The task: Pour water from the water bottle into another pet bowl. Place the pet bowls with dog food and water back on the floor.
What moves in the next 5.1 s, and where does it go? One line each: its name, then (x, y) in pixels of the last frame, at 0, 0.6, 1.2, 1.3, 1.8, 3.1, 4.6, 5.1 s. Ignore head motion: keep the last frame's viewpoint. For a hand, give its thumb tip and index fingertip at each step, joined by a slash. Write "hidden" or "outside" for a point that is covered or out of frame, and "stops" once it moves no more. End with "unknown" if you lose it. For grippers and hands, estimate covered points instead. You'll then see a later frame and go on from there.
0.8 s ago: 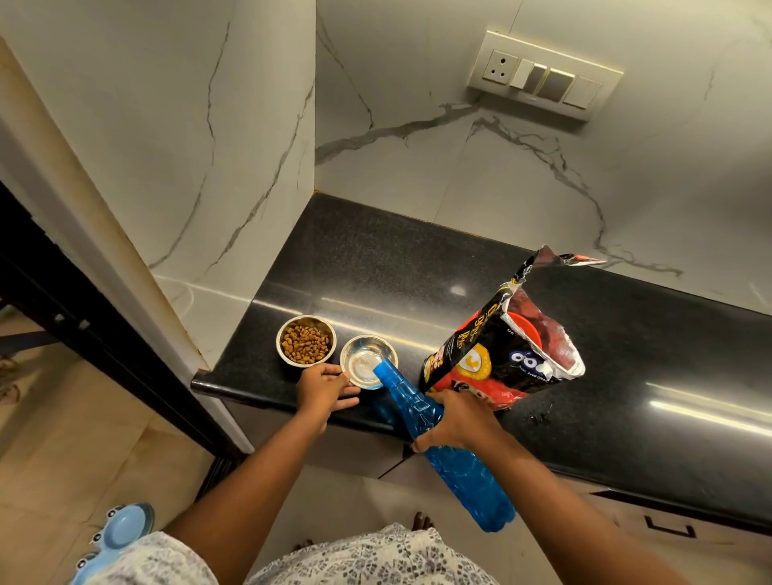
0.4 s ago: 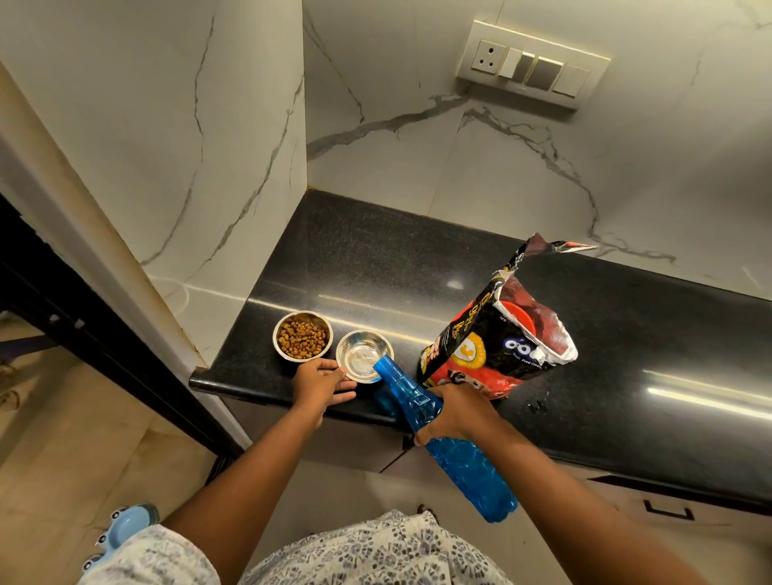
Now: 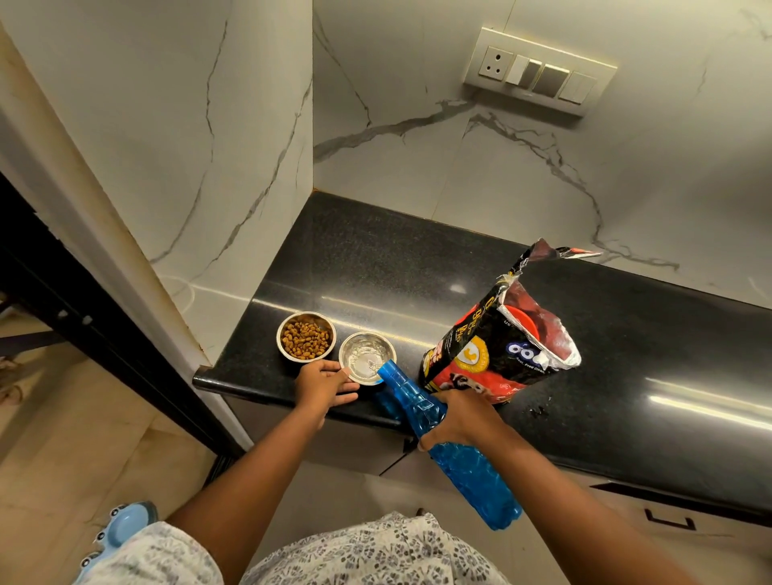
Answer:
blue plastic water bottle: (454, 450) (452, 451) (450, 451) (450, 451) (449, 449) (466, 426) (628, 393) (626, 393)
left hand: (346, 371)/(342, 370) (346, 372)/(342, 369) (346, 372)/(342, 370) (347, 372)/(343, 370) (346, 370)/(343, 369) (403, 381)/(406, 379) (557, 440)/(554, 426) (461, 422)/(463, 417)
right hand: (416, 448)/(429, 405) (415, 447)/(427, 404) (412, 450)/(423, 406) (412, 450)/(423, 406) (412, 448)/(423, 408) (435, 441)/(459, 384) (581, 443)/(601, 426) (483, 434)/(487, 416)

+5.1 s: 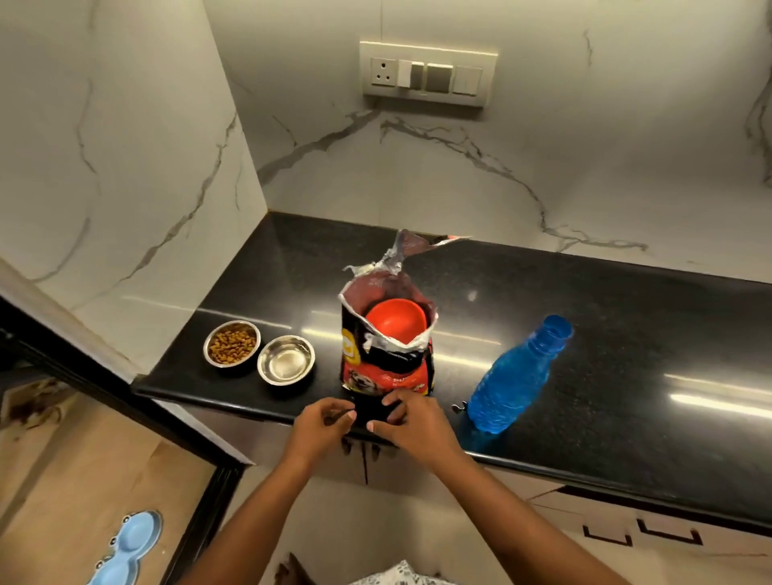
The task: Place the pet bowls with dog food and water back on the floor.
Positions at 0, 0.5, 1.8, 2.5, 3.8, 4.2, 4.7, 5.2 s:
steel bowl of dog food: (232, 344) (232, 344) (133, 423) outside outside outside (100, 584) (98, 581)
steel water bowl: (286, 361) (286, 361) (228, 382) (36, 540) (50, 498) (103, 524) (127, 531) (130, 532)
left hand: (353, 415)/(354, 410) (233, 384)/(228, 379) (119, 453)/(107, 449) outside outside outside outside outside
right hand: (367, 426)/(383, 409) (300, 386)/(312, 380) (251, 380)/(247, 368) (51, 533)/(60, 508) (55, 489)/(62, 476) (108, 515)/(105, 508) (135, 522)/(127, 518) (134, 521)/(130, 509)

